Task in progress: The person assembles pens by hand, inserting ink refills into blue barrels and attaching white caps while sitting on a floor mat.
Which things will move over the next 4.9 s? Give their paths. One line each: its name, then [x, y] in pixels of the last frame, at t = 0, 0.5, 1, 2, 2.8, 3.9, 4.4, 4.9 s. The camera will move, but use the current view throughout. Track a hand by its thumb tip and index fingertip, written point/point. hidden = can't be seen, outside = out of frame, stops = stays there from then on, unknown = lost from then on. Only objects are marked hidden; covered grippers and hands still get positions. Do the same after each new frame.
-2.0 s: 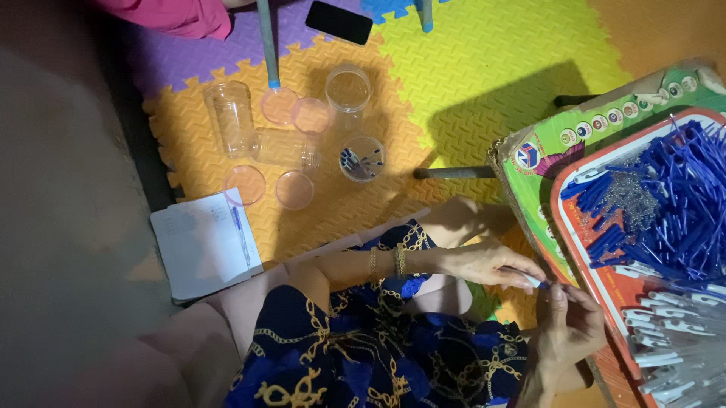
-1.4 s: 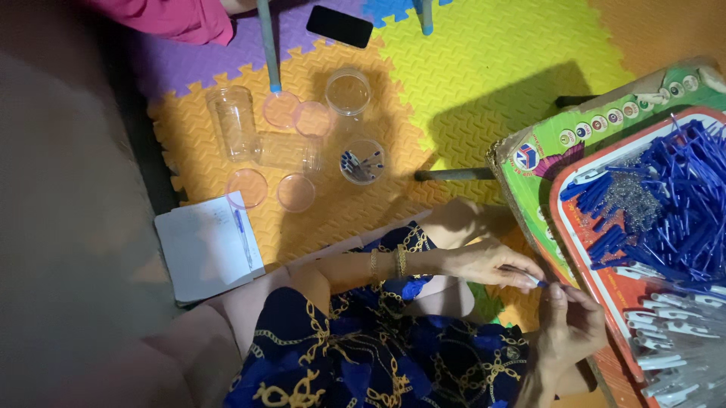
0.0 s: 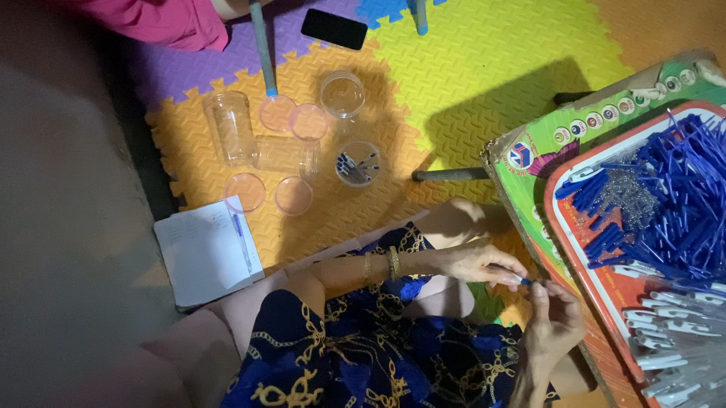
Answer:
clear pen with white clip and blue button: [514, 278] [509, 277] [508, 277] [516, 277] [501, 266] [514, 265] [508, 264] [501, 216]
left hand: [512, 286]/[527, 279] [510, 288]/[529, 280] [508, 287]/[525, 279] [517, 285]/[530, 276] [503, 277]/[521, 271] [512, 273]/[534, 264] [507, 273]/[527, 263] [517, 208]/[542, 189]
right hand: [537, 288]/[545, 285] [540, 288]/[545, 285] [533, 290]/[541, 287] [535, 289]/[540, 285] [515, 285]/[528, 277] [524, 281]/[538, 269] [522, 288]/[537, 279] [515, 269]/[530, 259]

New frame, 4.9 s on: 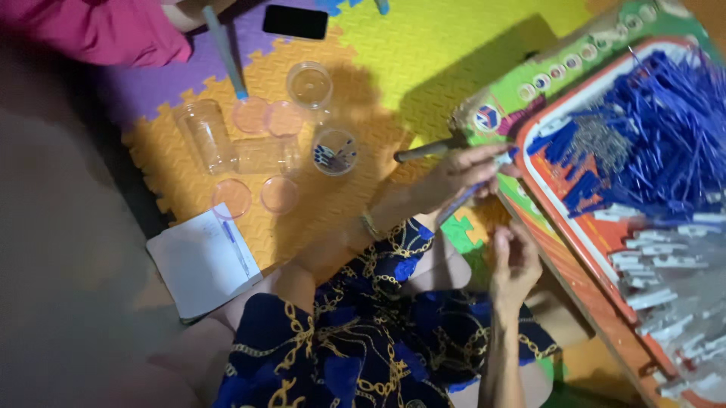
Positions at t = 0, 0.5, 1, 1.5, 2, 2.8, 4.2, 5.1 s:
clear pen with white clip and blue button: [476, 185] [506, 194] [497, 203] [506, 202] [509, 221] [507, 223] [526, 198] [543, 225]
left hand: [490, 174]/[514, 152] [510, 203]/[528, 183] [504, 208]/[518, 199] [506, 209]/[518, 195] [510, 225]/[524, 212] [511, 229]/[521, 213] [558, 192]/[573, 172] [571, 224]/[586, 220]
right hand: [499, 235]/[513, 223] [540, 186]/[545, 186] [535, 194]/[534, 192] [535, 199]/[534, 200] [529, 220]/[533, 215] [536, 223]/[538, 225] [488, 234]/[477, 233] [625, 211]/[613, 211]

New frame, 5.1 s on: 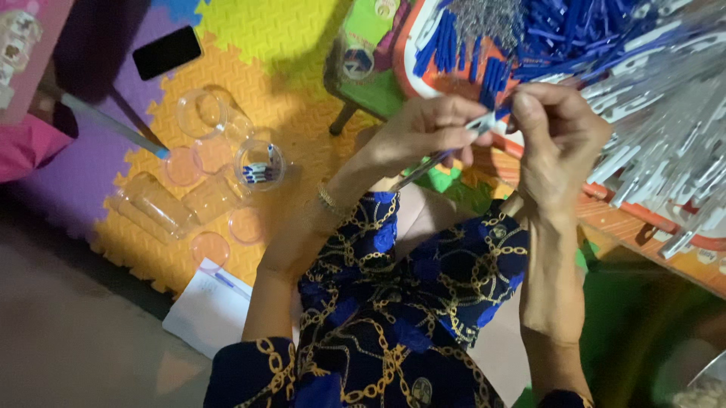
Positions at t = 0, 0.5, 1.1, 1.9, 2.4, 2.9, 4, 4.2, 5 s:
clear pen with white clip and blue button: [451, 147] [456, 144] [393, 136] [278, 135] [229, 158] hidden hidden hidden hidden
thin blue ink refill: hidden hidden hidden hidden hidden hidden [597, 91] [581, 83] [540, 87]
left hand: [474, 135]/[494, 118] [482, 124]/[494, 104] [412, 114]/[409, 69] [296, 149]/[298, 135] [233, 155]/[220, 150] [321, 103]/[325, 87] [479, 71]/[497, 61] [484, 85]/[502, 69] [506, 98]/[525, 73]
right hand: [522, 91]/[516, 94] [507, 105]/[505, 98] [517, 127]/[514, 119] [415, 167]/[417, 149] [567, 45]/[576, 27] [682, 25]/[654, 28] [613, 89]/[625, 91] [597, 80]/[609, 86] [558, 75]/[570, 78]

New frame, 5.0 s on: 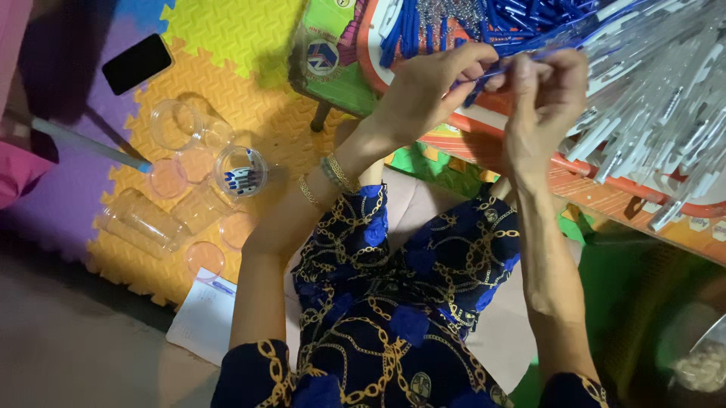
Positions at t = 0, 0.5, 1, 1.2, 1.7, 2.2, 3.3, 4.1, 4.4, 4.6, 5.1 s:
thin blue ink refill: [508, 70] [465, 23] outside [474, 1] hidden hidden hidden hidden hidden hidden hidden
clear pen barrel with white clip: hidden [512, 72] [505, 38] [494, 40] [474, 56] [418, 53] [462, 103] [455, 111] [463, 114] [468, 118] [466, 125]
blue pen plunger tube: [480, 85] [480, 85] [480, 85] [480, 85] hidden hidden [496, 92] [490, 115] [505, 115] [548, 97] [537, 103]
left hand: [476, 84]/[492, 57] [470, 56]/[474, 48] [480, 11]/[479, 1] [484, 15]/[489, 2] [490, 36]/[467, 43] [425, 55]/[438, 16] [463, 107]/[477, 82] [477, 113]/[479, 107] [478, 117]/[487, 101] [480, 124]/[495, 101] [486, 133]/[495, 111]
right hand: [523, 57]/[536, 59] [509, 84]/[522, 55] [519, 33]/[516, 31] [504, 42]/[500, 28] [484, 61]/[483, 42] [476, 110]/[492, 78] [496, 104]/[490, 83] [487, 130]/[491, 113] [481, 138]/[495, 103] [530, 101]/[546, 76] [538, 99]/[536, 94]

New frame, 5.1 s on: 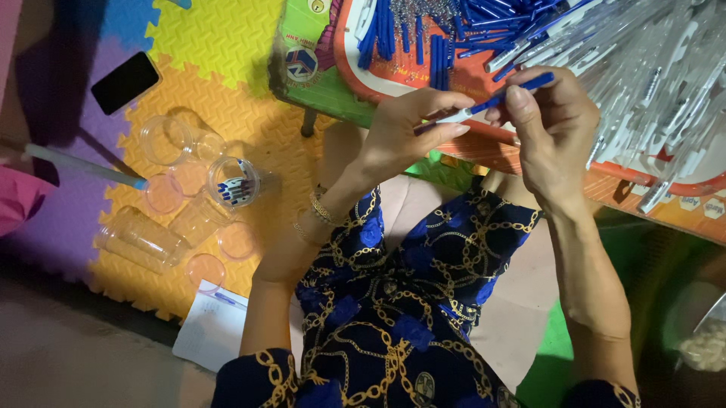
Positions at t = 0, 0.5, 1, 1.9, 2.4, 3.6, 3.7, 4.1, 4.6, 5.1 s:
clear pen barrel with white clip: [445, 120] [448, 125] [452, 131] [453, 137] [456, 135] [464, 134] [463, 134] [467, 140] [467, 147] [491, 157]
blue pen plunger tube: [510, 93] [499, 103] [494, 108] [501, 108] [495, 113] [500, 108] [502, 108] [507, 114] [522, 102] [553, 116]
left hand: [465, 127]/[471, 104] [465, 132]/[473, 111] [455, 131]/[477, 120] [454, 131]/[474, 122] [458, 123]/[480, 124] [473, 130]/[488, 115] [477, 131]/[491, 119] [477, 137]/[495, 122] [489, 132]/[513, 117] [520, 146]/[540, 125]
right hand: [512, 89]/[510, 85] [505, 93]/[509, 80] [500, 102]/[514, 89] [510, 92]/[525, 84] [487, 107]/[513, 98] [507, 95]/[514, 103] [513, 98]/[512, 107] [514, 102]/[521, 102] [533, 106]/[540, 89] [574, 115]/[565, 108]

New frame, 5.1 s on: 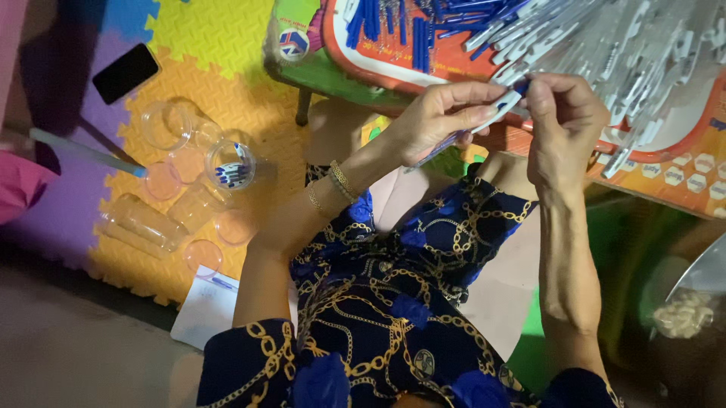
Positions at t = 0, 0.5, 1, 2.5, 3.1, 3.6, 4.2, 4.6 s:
clear pen barrel with white clip: [467, 128] [529, 143] [512, 141] [463, 122] [460, 120] [463, 117] [423, 117] [177, 126]
blue pen plunger tube: [520, 87] [589, 105] [572, 97] [517, 98] [508, 105] [510, 102] [462, 65] [141, 106]
left hand: [491, 116]/[510, 98] [548, 137]/[567, 117] [539, 128]/[555, 100] [463, 118]/[478, 133] [460, 117]/[470, 136] [469, 115]/[490, 109] [439, 102]/[453, 106] [177, 121]/[163, 113]
right hand: [537, 86]/[531, 82] [609, 91]/[607, 91] [586, 98]/[576, 94] [535, 75]/[541, 86] [523, 88]/[532, 95] [521, 103]/[512, 103] [530, 89]/[526, 76] [508, 57]/[503, 53]

